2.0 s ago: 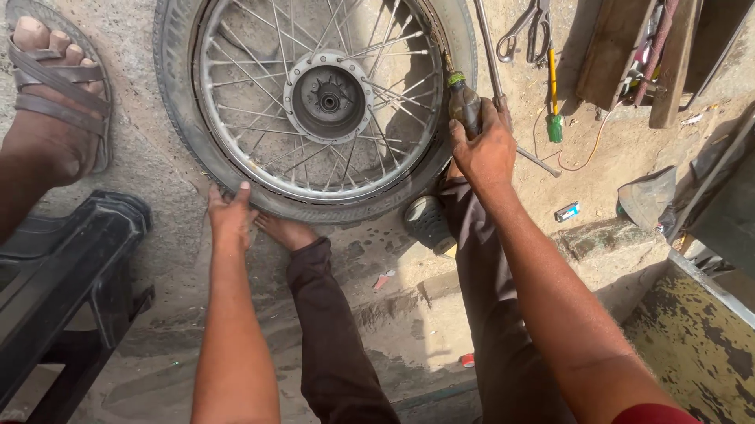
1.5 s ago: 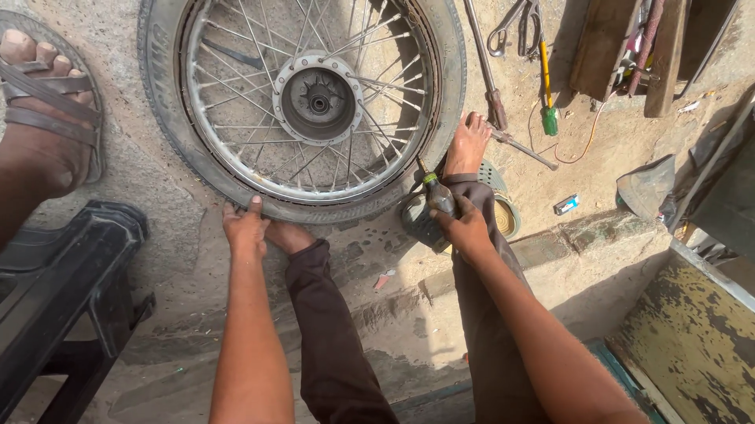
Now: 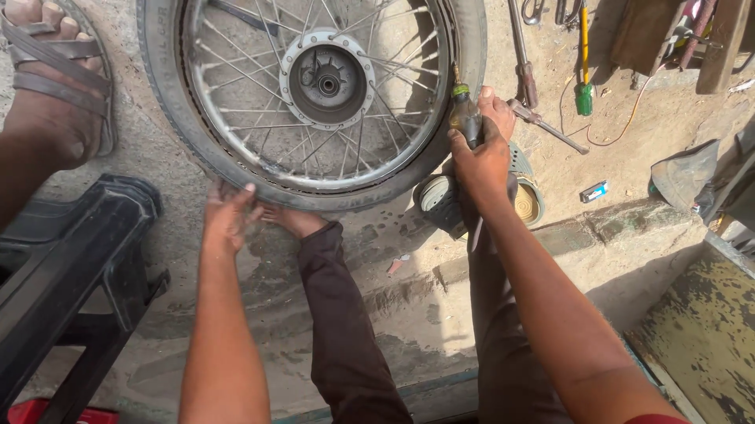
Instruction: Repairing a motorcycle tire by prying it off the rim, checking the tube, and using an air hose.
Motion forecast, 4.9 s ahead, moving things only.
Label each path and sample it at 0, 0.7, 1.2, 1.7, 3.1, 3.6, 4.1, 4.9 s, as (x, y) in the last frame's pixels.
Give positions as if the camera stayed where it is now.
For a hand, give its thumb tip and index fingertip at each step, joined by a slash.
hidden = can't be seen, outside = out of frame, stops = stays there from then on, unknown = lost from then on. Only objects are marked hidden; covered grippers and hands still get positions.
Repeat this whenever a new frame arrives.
spoked motorcycle wheel with tire: (326, 77) (318, 90) (332, 86) (333, 83) (331, 99) (340, 113) (348, 115) (348, 120)
small dark bottle with green nozzle cap: (466, 118) (524, 179) (621, 147) stops
left hand: (253, 188)/(217, 175) (318, 207)/(305, 200) (250, 175)/(210, 145) (255, 174)/(212, 147) (292, 205)/(274, 205) (229, 173)/(204, 168) (292, 217)/(284, 216) (302, 219)/(285, 227)
right hand: (453, 135)/(478, 118) (505, 192)/(526, 176) (472, 108)/(480, 72) (326, 3)/outside (439, 123)/(451, 88) (439, 125)/(453, 85) (437, 184)/(456, 139) (416, 222)/(436, 183)

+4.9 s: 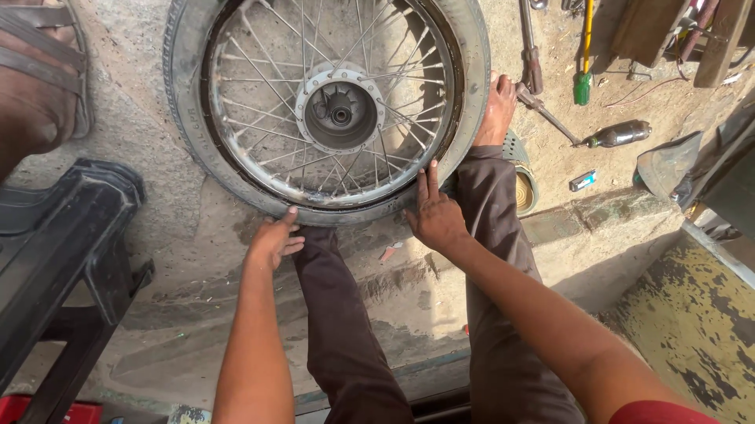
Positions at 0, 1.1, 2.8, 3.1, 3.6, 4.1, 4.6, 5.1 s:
spoked motorcycle wheel with tire: (337, 102) (340, 100) (337, 110) (339, 115) (332, 63) (333, 64) (319, 56) (332, 52)
steel tire lever with brown handle: (528, 41) (528, 41) (528, 41) (528, 41) (528, 41) (528, 41) (542, 37) (345, 172)
left hand: (290, 206)/(271, 214) (212, 137)/(185, 124) (254, 159)/(194, 140) (248, 158)/(181, 145) (208, 96)/(119, 54) (229, 46)/outside (220, 138)/(151, 136) (252, 145)/(186, 144)
right hand: (408, 210)/(429, 170) (336, 245)/(359, 206) unknown

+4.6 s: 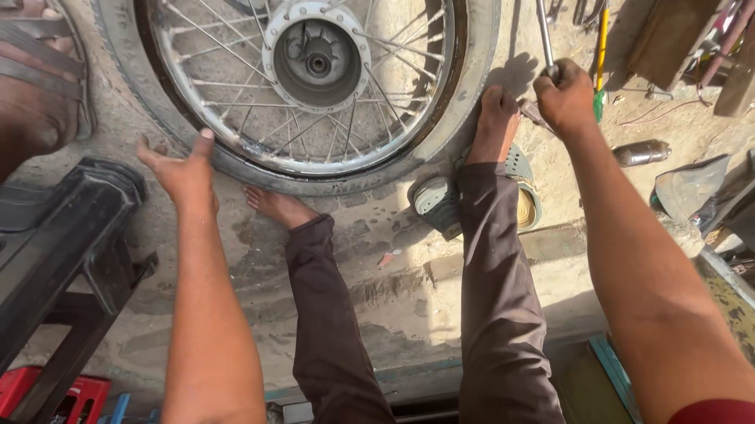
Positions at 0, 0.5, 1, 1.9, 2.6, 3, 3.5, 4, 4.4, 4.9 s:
spoked motorcycle wheel with tire: (315, 53) (326, 49) (333, 53) (341, 48) (334, 51) (338, 62) (338, 61) (328, 63) (346, 62) (354, 58)
steel tire lever with brown handle: (546, 45) (314, 185) (273, 229) (328, 216) (329, 146) (314, 161) (371, 216) (345, 231) (286, 203) (326, 186)
left hand: (210, 134)/(141, 129) (241, 143)/(176, 139) (247, 149)/(190, 140) (248, 152)/(196, 132) (244, 151)/(198, 134) (245, 157)/(196, 135) (244, 153)/(197, 131) (203, 124)/(161, 111) (215, 130)/(187, 126) (223, 127)/(204, 130)
right hand: (544, 87)/(548, 89) (386, 197)/(383, 177) (336, 242)/(336, 231) (401, 233)/(392, 219) (424, 107)/(433, 101) (410, 122)/(420, 128) (416, 247)/(419, 237) (388, 270)/(387, 257) (348, 230)/(348, 216) (443, 153)/(443, 138)

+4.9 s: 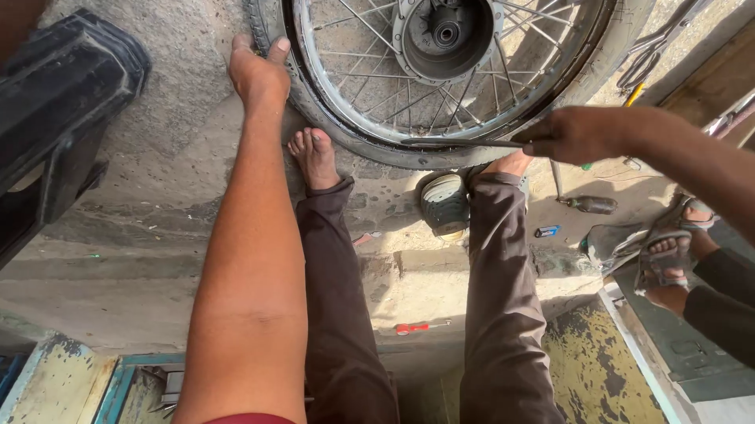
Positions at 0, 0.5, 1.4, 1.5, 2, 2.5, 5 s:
steel tire lever with brown handle: (486, 144) (413, 207) (360, 187) (365, 184) (451, 149) (362, 190) (292, 6)
right hand: (525, 150)/(515, 137) (420, 257)/(427, 235) (408, 212)/(399, 193) (411, 213)/(403, 194) (473, 157)/(455, 142) (362, 234)/(372, 215) (173, 156)/(142, 144)

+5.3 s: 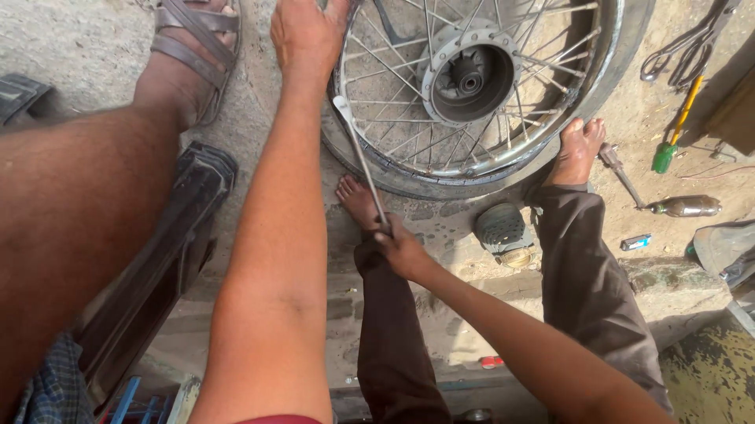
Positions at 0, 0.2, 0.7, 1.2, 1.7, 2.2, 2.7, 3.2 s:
spoked motorcycle wheel with tire: hidden (461, 69) (450, 72) (461, 67) (464, 60) (455, 67) (450, 88) (460, 53)
steel tire lever with brown handle: (367, 174) (427, 175) (448, 150) (383, 214) (328, 181) (512, 177) outside (700, 84)
right hand: (377, 230)/(380, 213) (464, 215)/(451, 200) (488, 137)/(465, 162) (397, 236)/(383, 249) (319, 251)/(319, 247) (568, 251)/(559, 203) (712, 13)/outside (664, 164)/(659, 158)

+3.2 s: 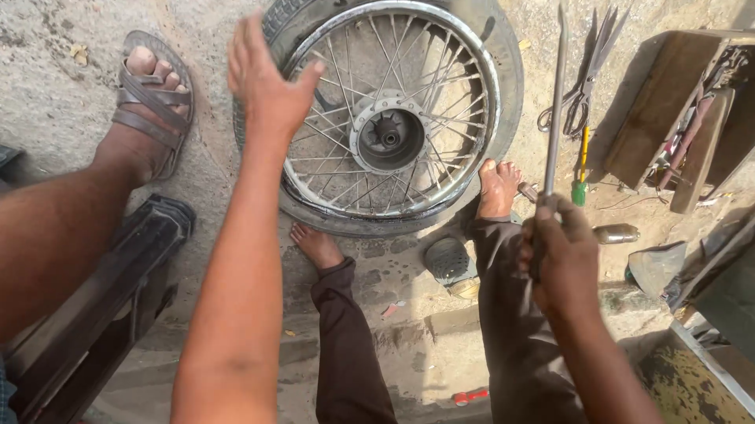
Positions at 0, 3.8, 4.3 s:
spoked motorcycle wheel with tire: (387, 125) (384, 166) (386, 168)
steel tire lever with brown handle: (552, 147) (582, 45) (564, 126)
left hand: (314, 71)/(257, 24) (316, 131)/(292, 97) (303, 103)/(294, 98)
right hand: (539, 208)/(537, 203) (472, 51)/(465, 48) (325, 128)/(322, 126)

